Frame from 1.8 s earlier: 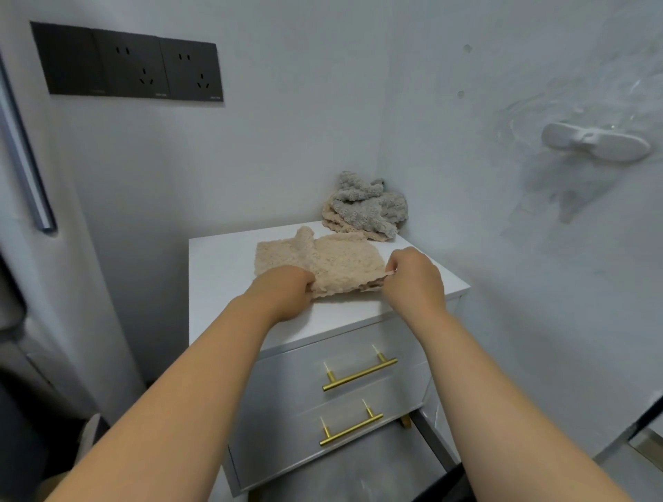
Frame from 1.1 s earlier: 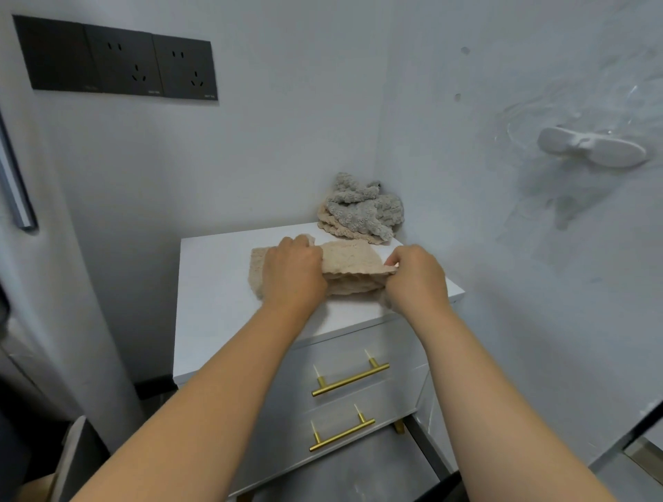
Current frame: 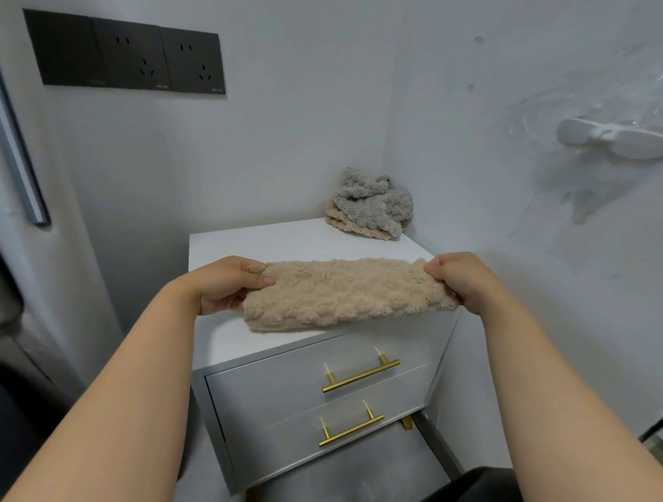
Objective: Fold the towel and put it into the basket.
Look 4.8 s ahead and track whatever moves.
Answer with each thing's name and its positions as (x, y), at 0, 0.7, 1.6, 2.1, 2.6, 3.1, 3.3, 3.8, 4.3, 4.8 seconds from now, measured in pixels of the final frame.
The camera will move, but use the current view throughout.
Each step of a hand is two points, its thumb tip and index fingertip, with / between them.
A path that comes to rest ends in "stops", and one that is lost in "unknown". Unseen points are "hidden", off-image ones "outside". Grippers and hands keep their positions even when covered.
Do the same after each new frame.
beige fluffy towel: (350, 293) (341, 287) (335, 313) (346, 317) (344, 308) (342, 307) (342, 309) (342, 308) (342, 316) (342, 320)
left hand: (273, 284)/(278, 288) (304, 254)/(307, 240) (326, 273)/(327, 249) (336, 274)/(334, 264) (328, 254)/(305, 230) (316, 253)/(295, 223) (307, 254)/(293, 220) (303, 254)/(303, 245) (301, 252)/(309, 265) (319, 270)/(309, 261)
right hand: (425, 270)/(427, 274) (413, 254)/(411, 240) (367, 294)/(365, 271) (365, 263)/(377, 250) (366, 252)/(375, 226) (364, 252)/(361, 235) (359, 248)/(360, 241) (367, 252)/(366, 244) (375, 259)/(370, 257) (366, 272)/(362, 252)

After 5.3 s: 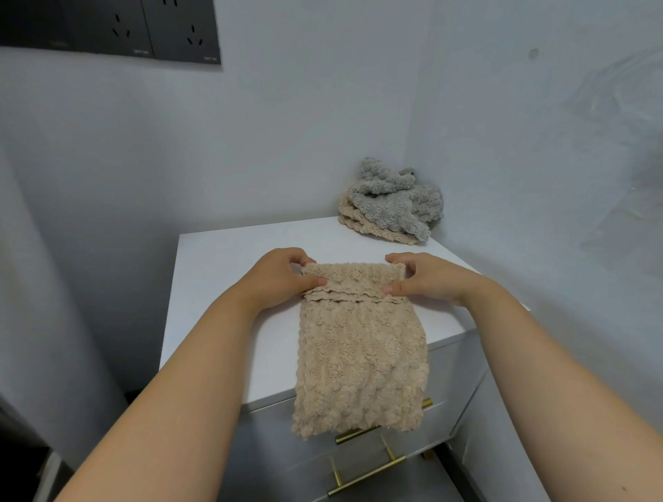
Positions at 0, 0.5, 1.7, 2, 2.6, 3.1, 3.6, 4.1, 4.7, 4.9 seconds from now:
beige fluffy towel: (360, 345) (381, 323) (368, 307) (371, 313) (371, 316) (369, 308) (370, 294) (358, 271) (363, 287) (366, 291)
left hand: (328, 279)/(309, 277) (333, 286)/(326, 250) (314, 281)/(318, 272) (318, 259)/(323, 278) (351, 298)/(345, 281) (350, 273)/(336, 262) (343, 282)/(332, 244) (326, 272)/(318, 254) (307, 266)/(323, 277) (347, 277)/(339, 270)
right hand: (379, 285)/(384, 255) (384, 271)/(383, 256) (395, 282)/(391, 261) (409, 281)/(391, 272) (388, 288)/(388, 273) (379, 278)/(386, 268) (382, 275)/(384, 268) (380, 268)/(386, 247) (409, 263)/(394, 269) (376, 276)/(374, 269)

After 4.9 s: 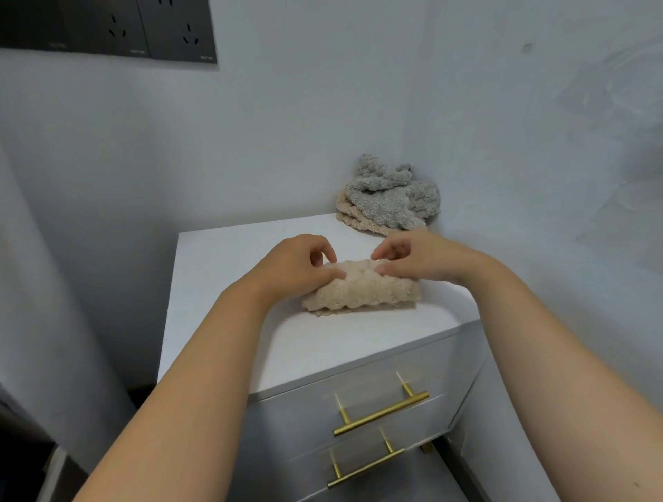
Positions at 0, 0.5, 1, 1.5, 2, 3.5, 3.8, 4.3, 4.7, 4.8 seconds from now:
beige fluffy towel: (363, 286) (374, 282) (484, 308) outside outside outside outside outside outside outside
left hand: (344, 272)/(336, 266) (364, 281)/(339, 272) (458, 317)/(447, 305) (601, 499)/(579, 474) outside outside outside outside outside outside
right hand: (373, 271)/(371, 264) (374, 269)/(386, 266) (486, 262)/(502, 261) (617, 412)/(603, 391) outside outside outside outside outside outside

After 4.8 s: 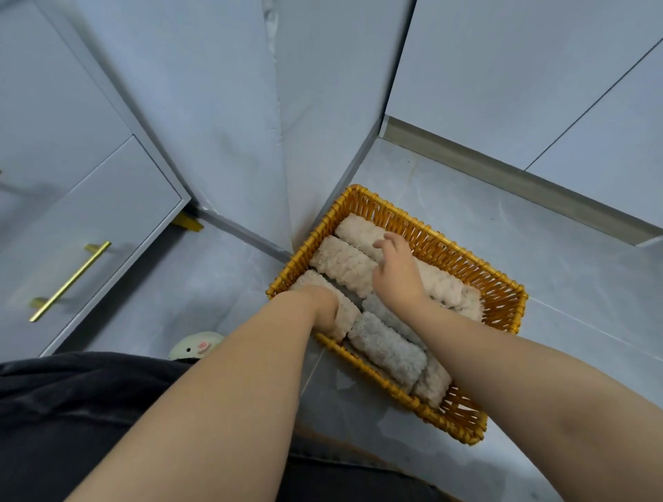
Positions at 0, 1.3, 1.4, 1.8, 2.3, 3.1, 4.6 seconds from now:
left hand: (333, 320)/(324, 319) outside outside outside unknown
right hand: (385, 263)/(378, 239) outside outside outside unknown

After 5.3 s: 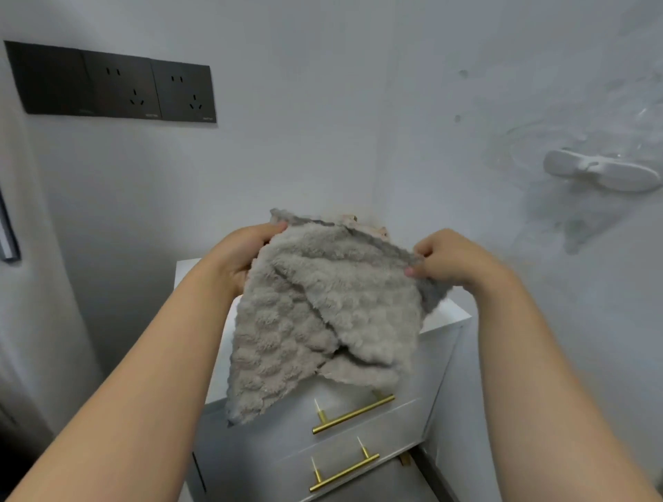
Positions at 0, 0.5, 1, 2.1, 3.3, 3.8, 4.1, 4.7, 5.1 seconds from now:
grey fluffy towel: (326, 305) (325, 316) (324, 313) (328, 328) (341, 328) (336, 324) (345, 322) (343, 314) (341, 307)
left hand: (294, 226)/(309, 234) (318, 288)/(309, 292) (323, 338)/(310, 291) (312, 344)/(312, 298) (350, 350)/(348, 316) (327, 373)/(366, 322) (335, 356)/(349, 332) (339, 322)/(327, 342) (303, 336)/(332, 310)
right hand: (404, 272)/(423, 270) (389, 273)/(396, 282) (378, 282)/(378, 283) (398, 274)/(394, 268) (427, 316)/(426, 304) (406, 347)/(407, 345) (441, 318)/(453, 308) (345, 363)/(369, 347) (406, 312)/(400, 301)

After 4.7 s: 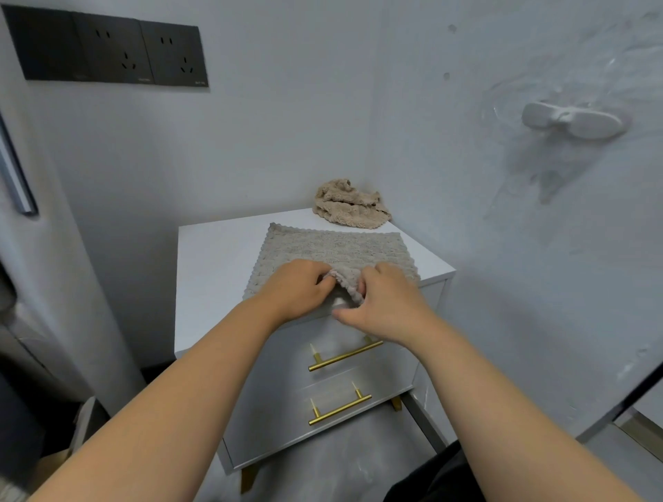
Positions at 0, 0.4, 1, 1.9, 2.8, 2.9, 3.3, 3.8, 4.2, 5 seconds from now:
grey fluffy towel: (334, 263) (333, 259) (342, 263) (330, 268) (315, 285) (322, 293) (340, 305) (341, 305) (338, 304) (333, 297)
left hand: (331, 273)/(320, 291) (298, 286)/(325, 263) (276, 246)/(279, 235) (256, 239)/(260, 244) (261, 278)/(267, 262) (268, 285)/(270, 284) (298, 255)/(301, 245) (311, 264)/(309, 243) (307, 251)/(301, 229) (293, 242)/(282, 223)
right hand: (336, 307)/(358, 294) (393, 263)/(388, 254) (399, 261)/(429, 276) (390, 239)/(393, 248) (347, 265)/(373, 264) (348, 266)/(369, 256) (358, 271)/(331, 248) (349, 244)/(362, 227) (345, 239)/(351, 218) (345, 239)/(348, 242)

